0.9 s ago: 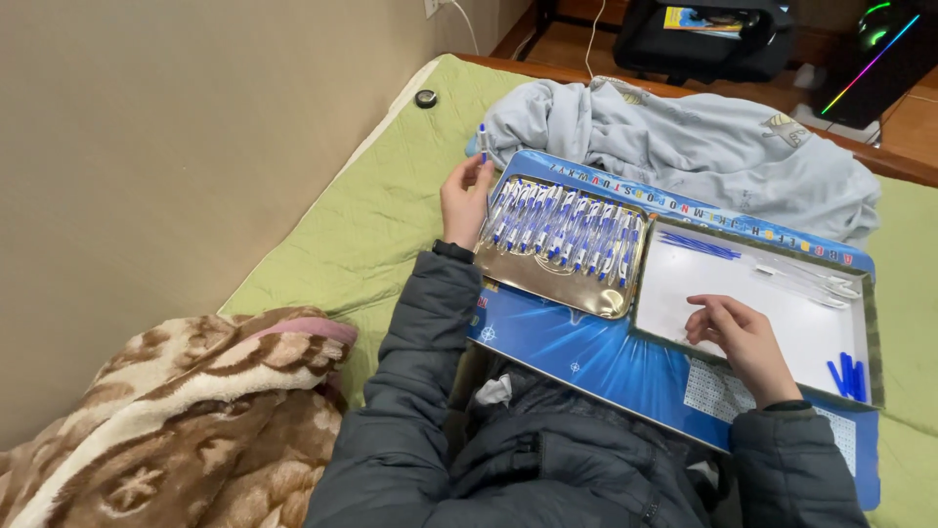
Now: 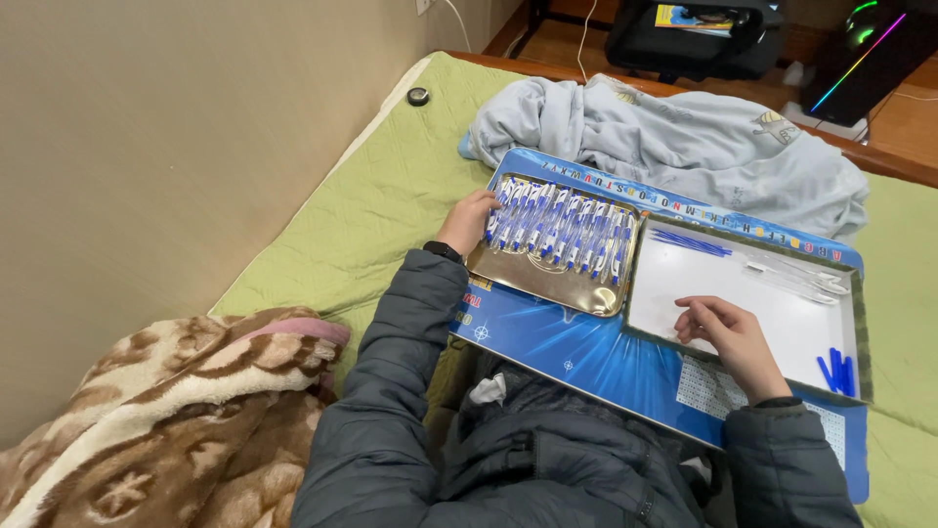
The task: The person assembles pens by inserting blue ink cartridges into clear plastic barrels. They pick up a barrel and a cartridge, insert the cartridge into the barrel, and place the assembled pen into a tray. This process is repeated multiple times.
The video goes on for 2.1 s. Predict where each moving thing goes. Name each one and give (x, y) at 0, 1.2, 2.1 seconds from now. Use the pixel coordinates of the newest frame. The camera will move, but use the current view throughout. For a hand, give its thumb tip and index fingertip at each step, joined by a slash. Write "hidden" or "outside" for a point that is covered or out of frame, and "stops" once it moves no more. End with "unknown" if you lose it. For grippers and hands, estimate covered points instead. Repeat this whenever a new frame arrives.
clear plastic pen barrel: (778, 276) (778, 279) (677, 267)
left hand: (482, 213)/(499, 207) (573, 231)/(577, 232) (651, 269)/(657, 245)
right hand: (693, 306)/(673, 307) (771, 297)/(772, 286) (688, 264)/(686, 246)

